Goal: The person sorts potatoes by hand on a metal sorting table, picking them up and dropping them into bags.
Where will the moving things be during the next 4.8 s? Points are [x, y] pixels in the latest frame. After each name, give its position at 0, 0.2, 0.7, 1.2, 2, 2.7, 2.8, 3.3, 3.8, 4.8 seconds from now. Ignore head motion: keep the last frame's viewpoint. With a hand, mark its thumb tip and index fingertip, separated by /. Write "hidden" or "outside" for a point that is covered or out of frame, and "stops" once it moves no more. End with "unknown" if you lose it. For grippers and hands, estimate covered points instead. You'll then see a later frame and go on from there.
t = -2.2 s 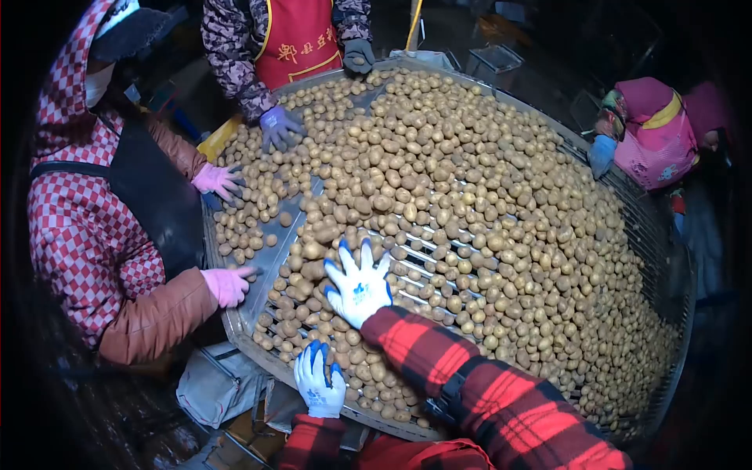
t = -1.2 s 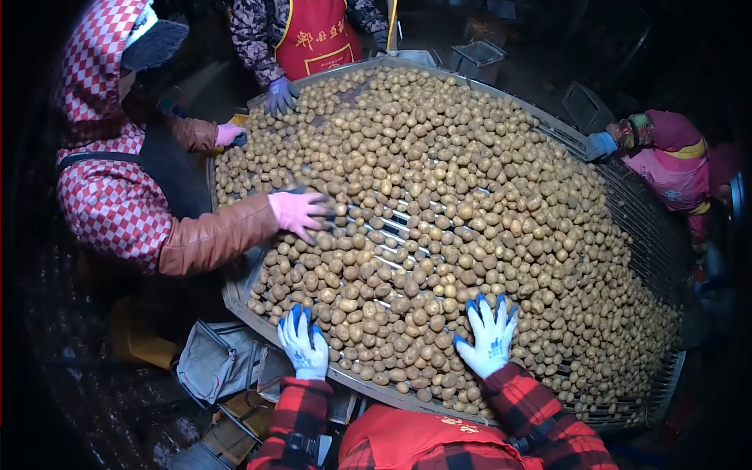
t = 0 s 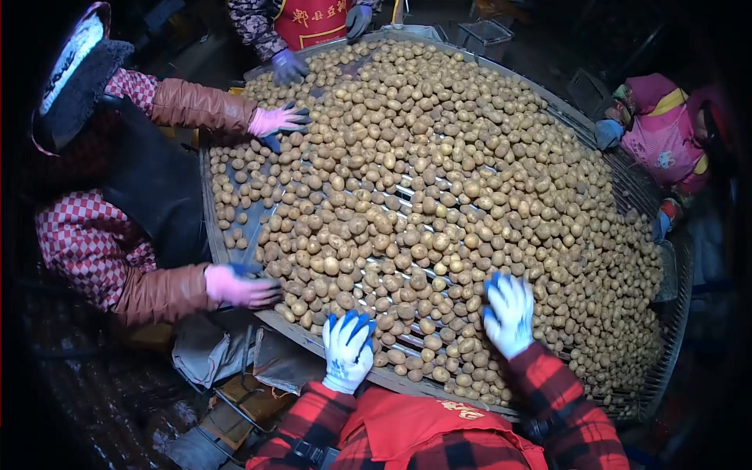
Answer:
brown oval potato: hidden hidden hidden [401, 337] [298, 368] hidden hidden hidden hidden hidden
left hand: [365, 338]/[370, 322] [371, 337]/[374, 320] [375, 323]/[382, 306] [395, 321]/[413, 322] [287, 358]/[296, 348] [262, 332]/[254, 316] [282, 316]/[275, 301] [289, 297]/[282, 285] stops
right hand: [482, 316]/[483, 289] [451, 351]/[455, 323] [398, 234]/[382, 225] [473, 204]/[466, 181] [438, 312]/[431, 291] [363, 365]/[341, 353] [349, 329]/[326, 318] [386, 195]/[383, 167] [489, 349]/[520, 309] [310, 272]/[305, 235]

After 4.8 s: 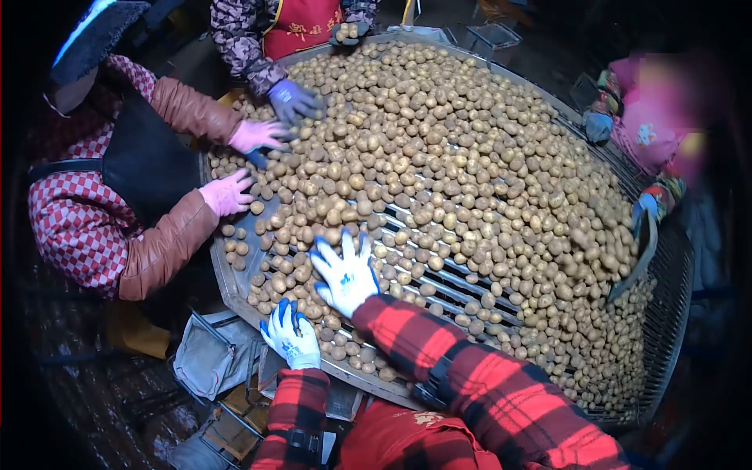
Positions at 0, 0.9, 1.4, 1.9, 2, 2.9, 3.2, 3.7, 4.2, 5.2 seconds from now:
left hand: [300, 317]/[292, 304] [440, 366]/[449, 348] [323, 333]/[319, 315] [323, 336]/[320, 319] [323, 335]/[320, 319] [349, 342]/[344, 325] [458, 381]/[471, 363] [415, 370]/[427, 355] [455, 365]/[471, 345] [367, 348]/[360, 322]
right hand: [320, 289]/[314, 251] [445, 358]/[456, 324] [573, 307]/[594, 289] [491, 227]/[518, 206] [456, 211]/[486, 185] [475, 379]/[478, 351] [493, 355]/[520, 329] [484, 324]/[493, 296] [480, 369]/[507, 336] [563, 213]/[578, 206]

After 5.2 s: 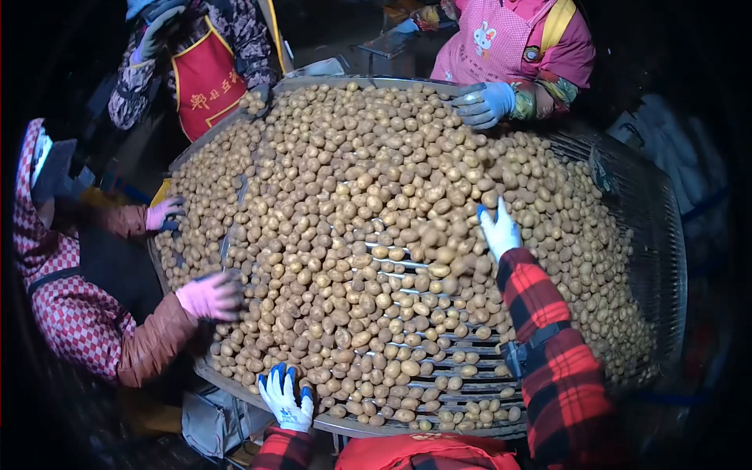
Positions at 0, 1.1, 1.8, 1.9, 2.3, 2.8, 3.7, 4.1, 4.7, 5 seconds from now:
left hand: [305, 391]/[291, 370] [304, 390]/[292, 373] [302, 392]/[289, 374] [307, 395]/[290, 377] [319, 432]/[306, 418] [290, 416]/[277, 402] [292, 388]/[284, 373] [293, 388]/[285, 375] [297, 387]/[291, 372] [356, 377]/[357, 362]
right hand: [475, 209]/[497, 194] [323, 196]/[317, 196] [377, 288]/[365, 270] [352, 336]/[348, 311] [327, 427]/[315, 407] [437, 392]/[440, 366] [304, 312]/[306, 263] [293, 341]/[274, 310] [430, 298]/[424, 277] [446, 235]/[443, 235]

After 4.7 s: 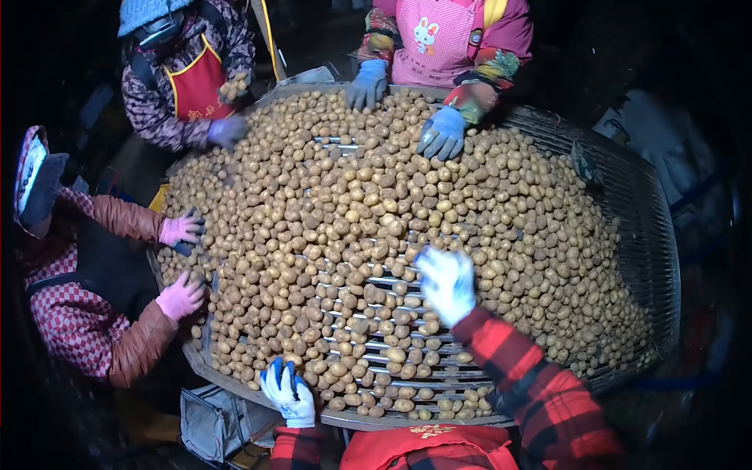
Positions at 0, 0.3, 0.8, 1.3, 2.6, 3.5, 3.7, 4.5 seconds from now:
small yellowish potato: hidden hidden [392, 284] [340, 352] hidden hidden hidden hidden
left hand: [296, 379]/[290, 365] [354, 365]/[355, 349] [341, 347]/[355, 333] [337, 345]/[347, 330] [268, 416]/[251, 406] [276, 379]/[270, 367] stops
right hand: [422, 285]/[415, 266] [435, 227]/[432, 228] [394, 292]/[389, 277] [311, 232]/[304, 227] [410, 387]/[398, 372] [322, 241]/[326, 200] [284, 237]/[283, 202] [375, 344]/[381, 299]

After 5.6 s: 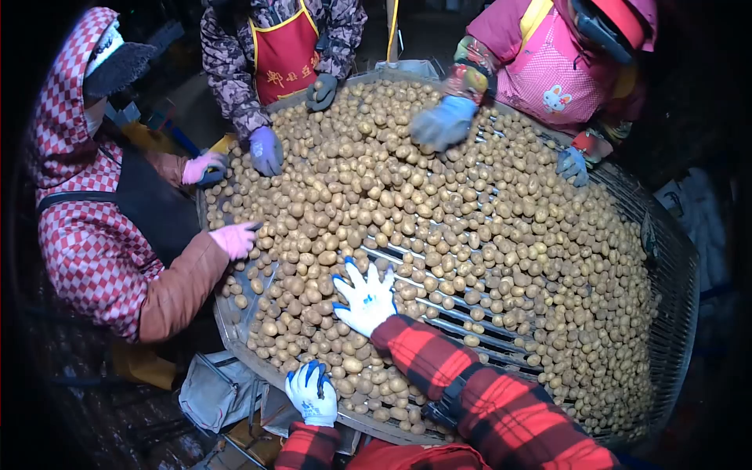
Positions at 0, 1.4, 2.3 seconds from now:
right hand: [336, 309]/[337, 278] [544, 216]/[550, 204] [418, 397]/[408, 372]

